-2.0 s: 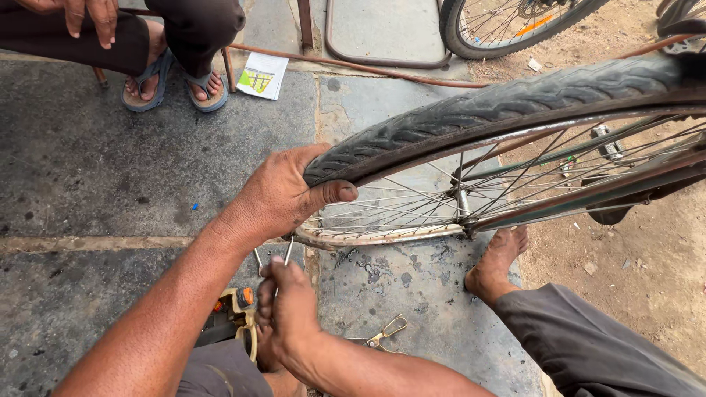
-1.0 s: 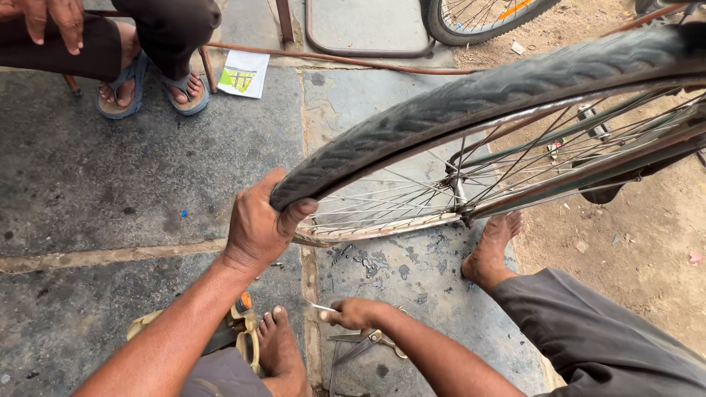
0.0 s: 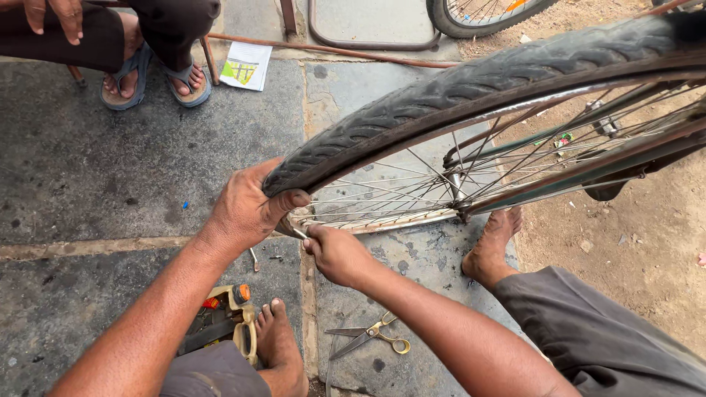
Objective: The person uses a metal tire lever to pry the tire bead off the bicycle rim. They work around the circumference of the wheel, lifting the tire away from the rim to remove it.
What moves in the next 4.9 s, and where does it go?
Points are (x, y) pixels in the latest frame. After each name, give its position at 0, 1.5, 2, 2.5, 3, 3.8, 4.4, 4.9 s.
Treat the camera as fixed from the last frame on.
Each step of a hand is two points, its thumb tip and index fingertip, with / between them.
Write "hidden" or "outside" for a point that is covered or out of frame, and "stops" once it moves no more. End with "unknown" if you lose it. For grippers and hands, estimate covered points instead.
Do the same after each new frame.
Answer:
bicycle front wheel with worn tire: (461, 154) (461, 141) (465, 159) (466, 164) (450, 161) (460, 169) (467, 157) (460, 159)
metal tire lever: (301, 234) (193, 230) (358, 305) (407, 338) stops
left hand: (308, 200)/(302, 174) (335, 185)/(310, 168) (325, 201)/(293, 158) (378, 180)/(331, 155) (368, 170)/(341, 150) (336, 180)/(315, 148) (332, 182)/(302, 126) (183, 114)/(156, 49)
right hand: (303, 239)/(311, 244) (154, 280)/(162, 281) (357, 295)/(363, 286) (293, 234)/(296, 226) (287, 219)/(291, 212) (323, 229)/(329, 203) (317, 199)/(317, 194) (310, 194)/(320, 197)

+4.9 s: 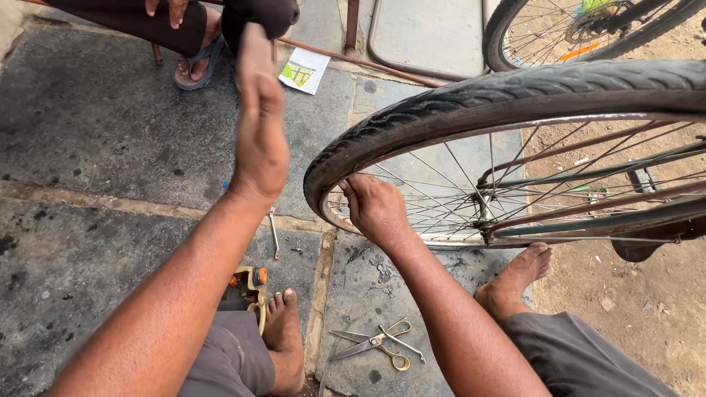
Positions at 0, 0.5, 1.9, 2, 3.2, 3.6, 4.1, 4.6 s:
bicycle front wheel with worn tire: (485, 174) (492, 175) (494, 165) (494, 168) (492, 167) (483, 168) (472, 161) (470, 164)
left hand: (265, 83)/(249, 34) (328, 171)/(315, 141) (337, 190)/(313, 157) (331, 185)/(304, 147) (318, 183)/(317, 148) (321, 183)/(324, 155) (273, 239)/(280, 237) (283, 231)/(282, 229)
right hand: (342, 185)/(349, 189) (343, 182)/(347, 182) (342, 180)/(346, 178) (342, 179)/(346, 175) (346, 181)/(348, 177) (346, 178)/(346, 173) (334, 180)/(343, 170) (329, 177)/(337, 159)

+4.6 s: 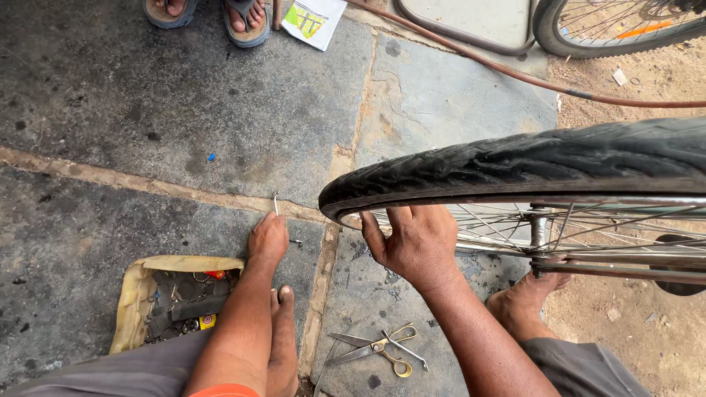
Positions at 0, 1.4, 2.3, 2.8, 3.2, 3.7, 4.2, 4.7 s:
bicycle front wheel with worn tire: (535, 204) (584, 230) (590, 222) (594, 230) (595, 230) (593, 226) stops
left hand: (283, 226)/(282, 223) (340, 262)/(344, 269) (360, 116)/(356, 168) stops
right hand: (365, 208)/(379, 188) (365, 293)/(366, 279) (388, 216)/(387, 199) (391, 216)/(389, 201) (396, 209)/(386, 200) (392, 217)/(395, 197) (395, 214)/(393, 200) (391, 209)/(391, 198)

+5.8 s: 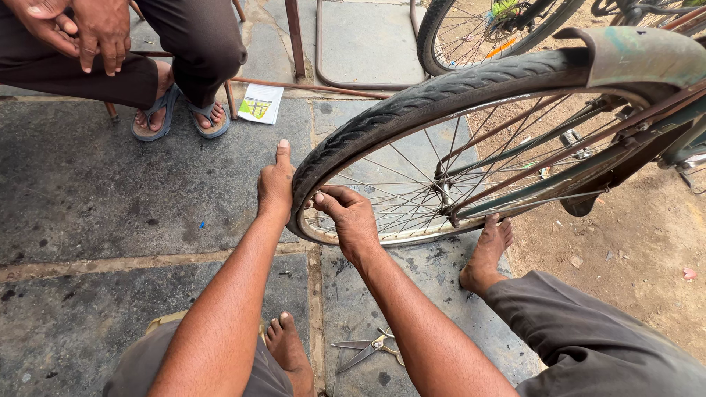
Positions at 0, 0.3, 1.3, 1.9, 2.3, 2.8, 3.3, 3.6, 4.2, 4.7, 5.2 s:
right hand: (318, 198)/(316, 190) (318, 198)/(316, 189) (321, 184)/(316, 203) (331, 210)/(321, 207) (354, 213)/(353, 180) (328, 211)/(333, 180) (327, 219)/(329, 190) (327, 218)/(329, 188) (322, 191)/(312, 190) (322, 188)/(316, 196) (322, 187)/(318, 203)

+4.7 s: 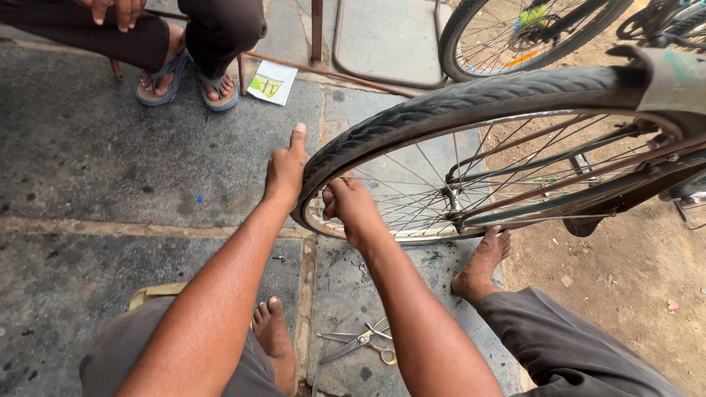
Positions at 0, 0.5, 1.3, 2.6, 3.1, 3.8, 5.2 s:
bicycle front wheel with worn tire: (455, 168) (451, 166) (444, 168) (469, 161) stops
small metal valve insert: (278, 258) hidden hidden (346, 195) (348, 180) (344, 197) (353, 179)
left hand: (301, 123)/(305, 164) (300, 125)/(306, 163) (352, 169)/(337, 137) (339, 144)/(334, 139) (340, 139)/(337, 133) stops
right hand: (331, 175)/(325, 183) (332, 174)/(325, 190) (287, 255)/(283, 244) (356, 202)/(352, 193) (355, 174)/(351, 175) (365, 210)/(358, 194) (363, 178)/(359, 174)

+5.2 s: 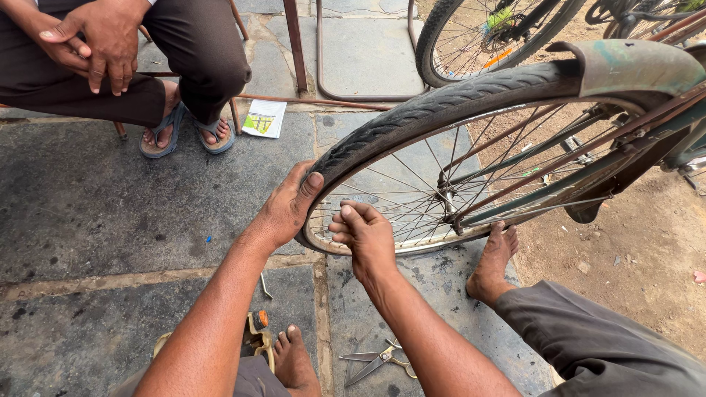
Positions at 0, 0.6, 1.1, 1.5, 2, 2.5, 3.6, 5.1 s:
bicycle front wheel with worn tire: (449, 173) (449, 171) (450, 175) (448, 177) (443, 172) (439, 174) (425, 168) (425, 168)
metal tire lever: (394, 344) (394, 344) (394, 344) (394, 344) (394, 344) (394, 344) (362, 317) hidden
metal tire lever: (265, 286) (265, 286) (265, 286) (265, 286) (265, 286) (265, 286) (265, 286) (237, 312)
brass-handled scissors: (384, 357) (384, 357) (384, 357) (384, 357) (384, 357) (384, 357) (373, 324) (369, 339)
left hand: (315, 177)/(317, 166) (315, 178)/(316, 166) (315, 181)/(314, 167) (315, 180)/(313, 165) (316, 179)/(317, 165) (310, 182)/(313, 161) (271, 279)/(263, 260) (213, 314)/(217, 313)
right hand: (345, 208)/(342, 203) (326, 202)/(324, 202) (325, 197)/(322, 212) (325, 192)/(325, 216) (324, 196)/(322, 201) (324, 219)/(335, 203) (373, 332)/(381, 323) (375, 341)/(376, 336)

